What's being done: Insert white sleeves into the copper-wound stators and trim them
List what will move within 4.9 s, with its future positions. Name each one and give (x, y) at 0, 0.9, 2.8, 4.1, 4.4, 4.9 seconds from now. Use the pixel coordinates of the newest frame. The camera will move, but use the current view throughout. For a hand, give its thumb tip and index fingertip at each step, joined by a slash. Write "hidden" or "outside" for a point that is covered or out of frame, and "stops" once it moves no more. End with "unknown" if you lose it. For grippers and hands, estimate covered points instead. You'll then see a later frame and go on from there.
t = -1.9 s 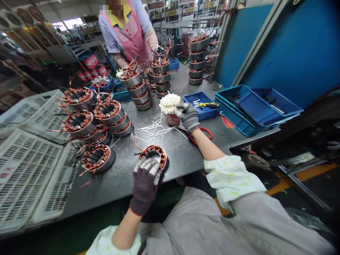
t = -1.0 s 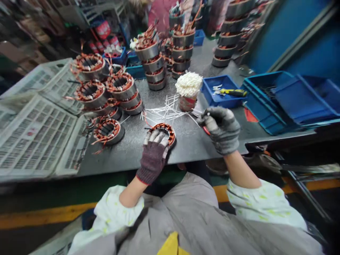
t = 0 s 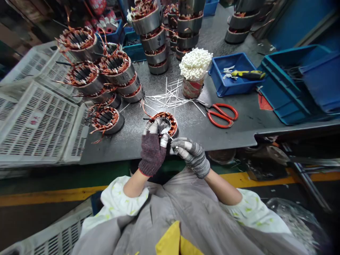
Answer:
thin white sleeve: (171, 138) hidden hidden (169, 121) stops
red-handled scissors: (216, 113) (216, 113) (216, 113) (211, 103) (211, 106) (214, 111)
left hand: (165, 136)/(160, 120) (169, 140)/(173, 131) unknown
right hand: (177, 148)/(170, 146) (174, 138)/(176, 139) unknown

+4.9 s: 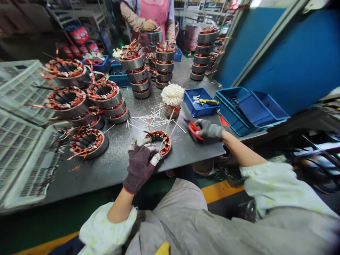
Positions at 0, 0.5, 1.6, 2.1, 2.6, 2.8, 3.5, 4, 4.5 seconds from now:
copper-wound stator: (158, 145) (158, 144) (158, 144) (154, 146) (151, 142) (147, 139) (97, 137) (80, 140) (76, 139)
red-handled scissors: (193, 129) (184, 150) (190, 149) (187, 142) (194, 132) stops
left hand: (160, 154)/(159, 151) (160, 153)/(158, 154) (151, 150)/(155, 146) (152, 154)/(155, 146) (158, 154)/(157, 148) (151, 150)/(152, 145) (111, 145)/(104, 146) (109, 140)/(108, 128) (149, 98)/(150, 90)
right hand: (197, 133)/(195, 128) (179, 158)/(183, 142) (184, 154)/(189, 141) (183, 145)/(190, 141) (176, 143)/(176, 139) (172, 149)/(170, 143) (149, 169)/(141, 160) (128, 146)/(125, 135) (168, 136)/(164, 129)

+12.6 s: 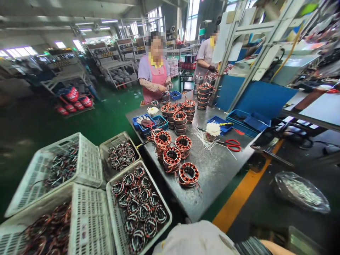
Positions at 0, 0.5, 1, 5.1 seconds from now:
copper-wound stator: (172, 157) (172, 157) (172, 157) (77, 252)
copper-wound stator: (163, 140) (163, 140) (163, 140) (53, 242)

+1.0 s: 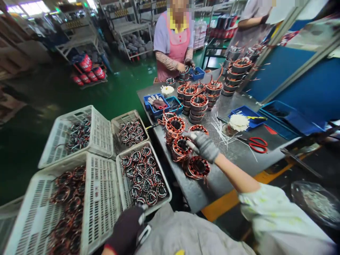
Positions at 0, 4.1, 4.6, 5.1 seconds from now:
copper-wound stator: (198, 166) hidden hidden (164, 178)
copper-wound stator: (182, 147) (92, 203) hidden hidden
copper-wound stator: (175, 126) (74, 193) hidden hidden
left hand: (144, 211)/(147, 206) (80, 200)/(82, 196) unknown
right hand: (185, 143)/(182, 137) (68, 215)/(76, 209) unknown

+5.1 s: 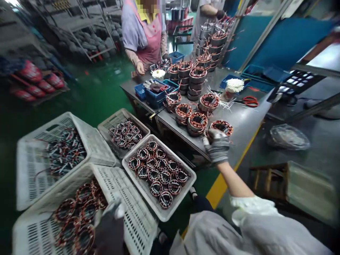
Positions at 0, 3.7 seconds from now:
left hand: (124, 203)/(125, 195) (152, 165)/(149, 158)

